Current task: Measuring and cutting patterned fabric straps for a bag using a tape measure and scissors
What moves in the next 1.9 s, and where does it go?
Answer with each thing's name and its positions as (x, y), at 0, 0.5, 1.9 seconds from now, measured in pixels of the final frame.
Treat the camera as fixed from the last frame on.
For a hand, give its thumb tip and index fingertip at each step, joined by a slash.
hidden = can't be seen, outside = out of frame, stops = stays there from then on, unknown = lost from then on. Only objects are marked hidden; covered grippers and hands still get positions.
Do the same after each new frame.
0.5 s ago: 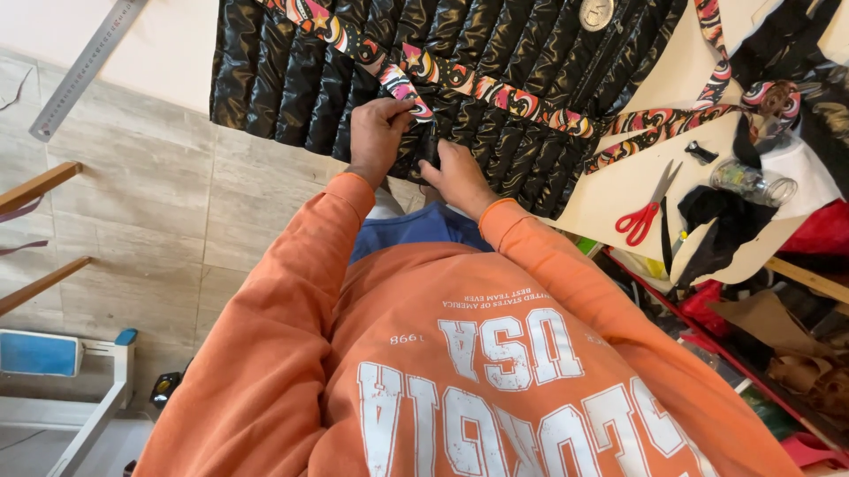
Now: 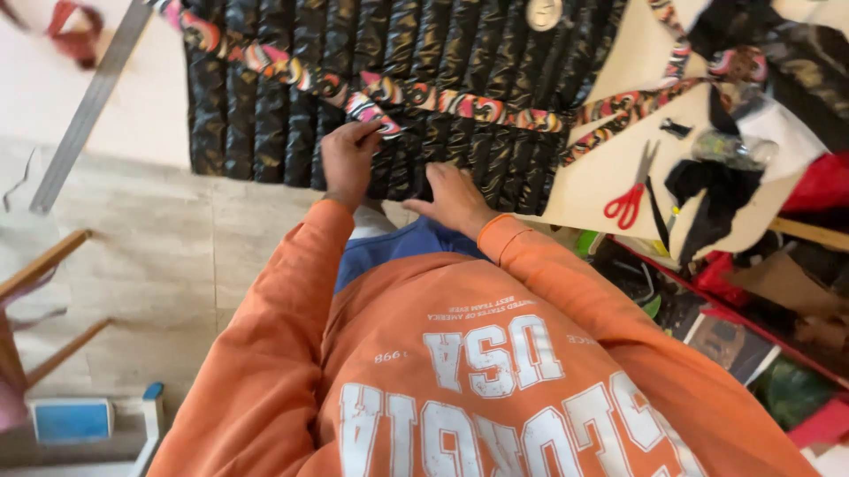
colorful patterned fabric strap: (295, 72) (277, 59) (199, 41)
small black lighter: (517, 185) (604, 199) hidden
left hand: (382, 134)/(383, 120) (376, 115)/(370, 110) (315, 58)/(322, 63)
right hand: (413, 197)/(433, 177) (586, 198)/(602, 202) (576, 162)/(582, 160)

